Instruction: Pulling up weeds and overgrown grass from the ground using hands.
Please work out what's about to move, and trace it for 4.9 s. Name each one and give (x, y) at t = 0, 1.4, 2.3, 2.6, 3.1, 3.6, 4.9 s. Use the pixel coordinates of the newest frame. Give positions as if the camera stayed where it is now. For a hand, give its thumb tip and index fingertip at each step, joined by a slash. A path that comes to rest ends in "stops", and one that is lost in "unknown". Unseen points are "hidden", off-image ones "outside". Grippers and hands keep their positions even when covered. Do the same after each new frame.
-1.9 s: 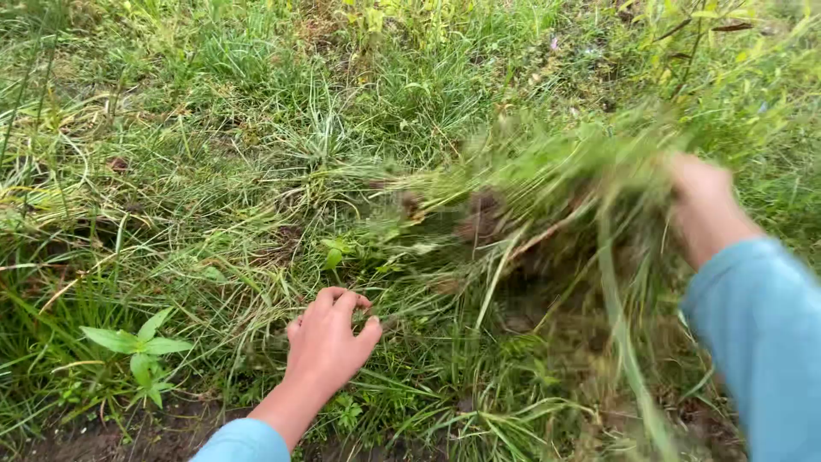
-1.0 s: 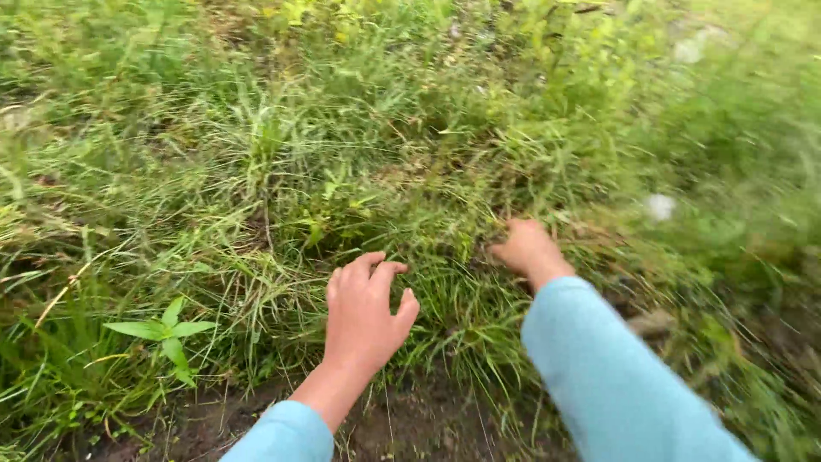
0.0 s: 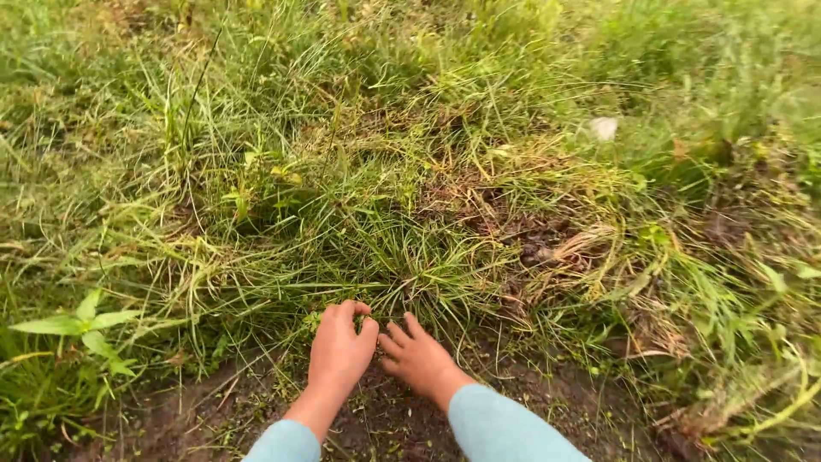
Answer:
small bunch of thin grass: hidden hidden (307, 311) (323, 325) (343, 372) (295, 387) (314, 381)
left hand: (369, 320)/(362, 311) (330, 421)/(343, 400) (256, 444)/(252, 420) (304, 407)/(295, 401) (345, 370)/(350, 381) (315, 386)/(309, 389) (322, 378)/(317, 392)
right hand: (409, 377)/(384, 360) (361, 293)/(345, 271) (314, 345)/(300, 320) (327, 338)/(341, 335) (341, 404)/(348, 404) (330, 340)/(322, 309) (342, 361)/(338, 366)

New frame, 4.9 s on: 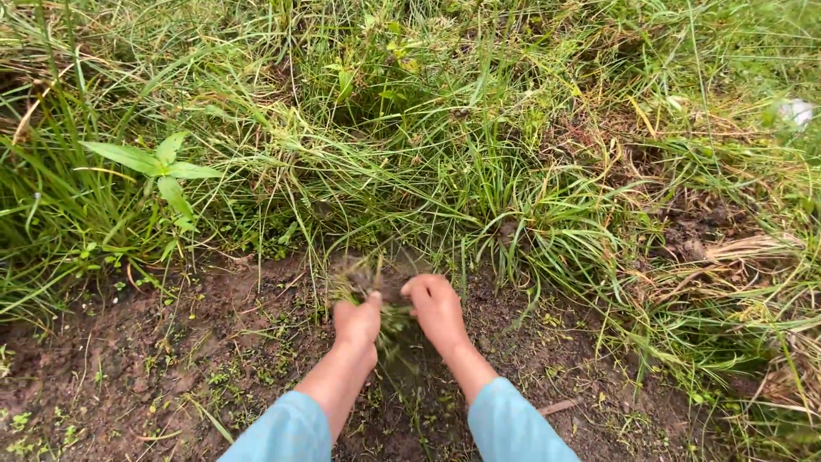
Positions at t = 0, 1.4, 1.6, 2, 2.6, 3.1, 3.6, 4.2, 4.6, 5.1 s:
small bunch of thin grass: (372, 298) (342, 281) (335, 286) (314, 288) (295, 297) (299, 299) (266, 322) (212, 329) (221, 330) (230, 328)
muddy grass tuft: hidden hidden hidden hidden hidden (427, 266) (377, 276) (345, 295) (349, 313) (358, 321)
left hand: (379, 298)/(370, 309) (374, 281)/(371, 309) (367, 284)/(364, 316) (334, 276)/(332, 296) (319, 285)/(314, 318) (323, 295)/(313, 323) (285, 310)/(255, 338) (241, 322)/(218, 350) (248, 324)/(231, 347) (260, 321)/(235, 345)
right hand: (408, 287)/(401, 291) (400, 235)/(413, 220) (404, 238)/(415, 245) (365, 299)/(360, 280) (367, 245)/(378, 253) (432, 277)/(418, 283) (340, 315)/(354, 297) (316, 313)/(313, 308) (356, 323)/(360, 283) (370, 295)/(370, 290)

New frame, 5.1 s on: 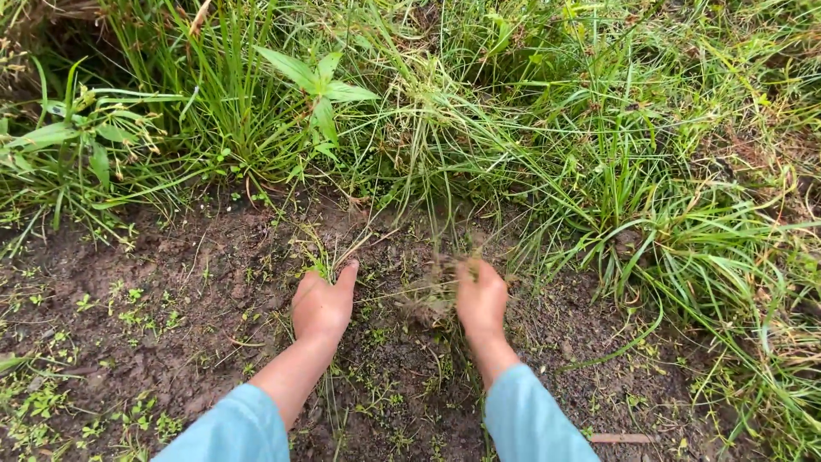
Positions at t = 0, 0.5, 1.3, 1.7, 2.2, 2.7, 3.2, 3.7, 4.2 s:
small bunch of thin grass: (325, 266) (364, 275) hidden hidden hidden hidden hidden hidden hidden
muddy grass tuft: (439, 293) (463, 309) hidden hidden hidden hidden hidden hidden hidden
left hand: (355, 267)/(323, 283) (387, 285)/(358, 290) (619, 249)/(632, 223) (547, 248)/(557, 239) (496, 265)/(503, 262) (500, 280)/(506, 274) (481, 255)/(488, 252) (464, 250)/(469, 245) (445, 252)/(449, 249)
right hand: (457, 271)/(457, 266) (455, 305)/(458, 292) outside (531, 336)/(517, 308) (730, 244)/(762, 202) (689, 310)/(740, 250) (539, 224)/(545, 220) (501, 246)/(504, 240) (498, 197)/(509, 210)

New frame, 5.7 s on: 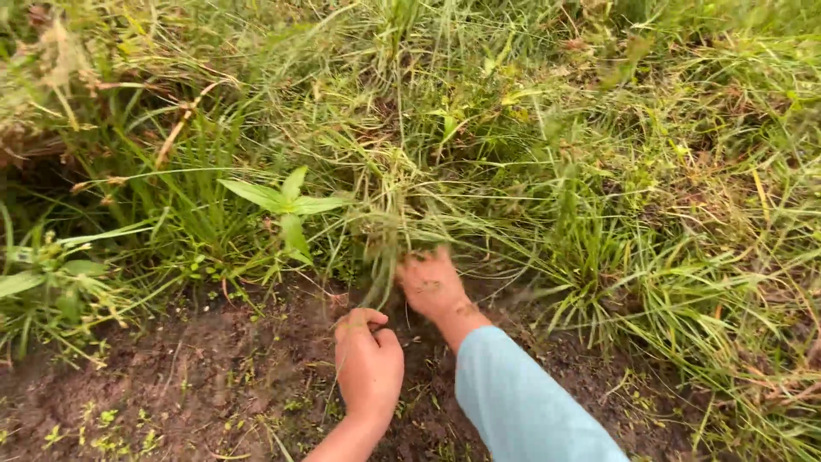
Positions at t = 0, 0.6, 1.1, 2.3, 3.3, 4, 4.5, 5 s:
wispy grass tuft with dark roots: (417, 254) (416, 328) outside hidden hidden hidden hidden hidden
left hand: (380, 332)/(377, 322) (372, 346)/(369, 337) (603, 382)/(588, 371) outside outside outside outside outside
right hand: (401, 282)/(398, 275) (425, 345)/(444, 344) outside outside outside outside outside outside

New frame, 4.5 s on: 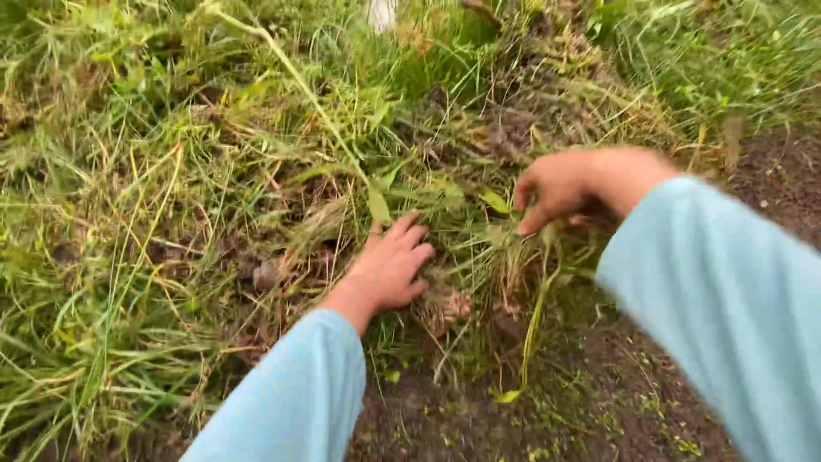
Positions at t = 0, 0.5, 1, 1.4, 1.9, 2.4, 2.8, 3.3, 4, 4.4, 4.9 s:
clump of dry grass with brown roots: (513, 263) (558, 116) (550, 191) stops
bunch of leafy weeds and grass: (539, 308) (539, 308) (539, 308) (598, 381) (623, 454) outside outside outside outside outside outside
tall broad-leaved weed stalk: (327, 122) (327, 122) (327, 122) (327, 122) (327, 122) (327, 122) (327, 122) (585, 268) (581, 268) (589, 266) outside
green grass clump with reddish roots: (443, 305) (473, 223) (473, 286) (473, 337) stops
left hand: (424, 291)/(429, 255) (451, 257)/(452, 193) (454, 369)/(497, 317) outside/(490, 452) outside/(454, 458) (387, 425)/(425, 426) (380, 432)/(383, 418) (394, 446)/(408, 439) (433, 420)/(435, 440) (399, 428)/(409, 439) (403, 421)/(410, 438)
right hand: (524, 230)/(525, 216) (573, 79)/(592, 58) outside (498, 403)/(522, 417) (523, 449)/outside (421, 453)/(420, 461) (460, 385)/(460, 362) (474, 383)/(481, 388) (447, 455)/(447, 430) (446, 359)/(449, 338) (462, 362)/(464, 370)

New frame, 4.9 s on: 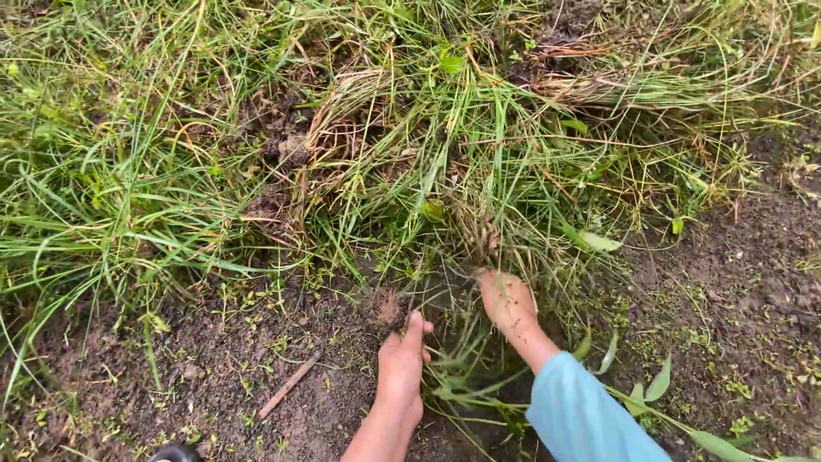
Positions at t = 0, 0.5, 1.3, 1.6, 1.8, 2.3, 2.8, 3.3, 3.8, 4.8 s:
bunch of leafy weeds and grass: (449, 372) (439, 385) (376, 390) (388, 384) (391, 386) (403, 381) (435, 364) (419, 342) (411, 341) (445, 367)
green grass clump with reddish roots: (481, 234) (481, 234) (481, 234) (481, 234) (481, 234) (481, 234) (481, 234) (537, 78) (566, 98) (541, 114)
left hand: (417, 316)/(424, 336) (427, 329)/(425, 328) (361, 341)/(342, 354) (371, 337)/(370, 349) (378, 332)/(374, 343) (377, 326)/(386, 339) (428, 306)/(418, 303) (401, 301)/(373, 298) (409, 318)/(365, 306) (420, 315)/(377, 304)
right hand: (485, 275)/(486, 285) (439, 338)/(444, 347) (404, 268)/(417, 280) (415, 307)/(419, 293) (415, 252)/(432, 218) (438, 241)/(452, 251) (428, 346)/(437, 332) (533, 145)/(503, 120) (544, 180)/(546, 156) (487, 243)/(507, 259)

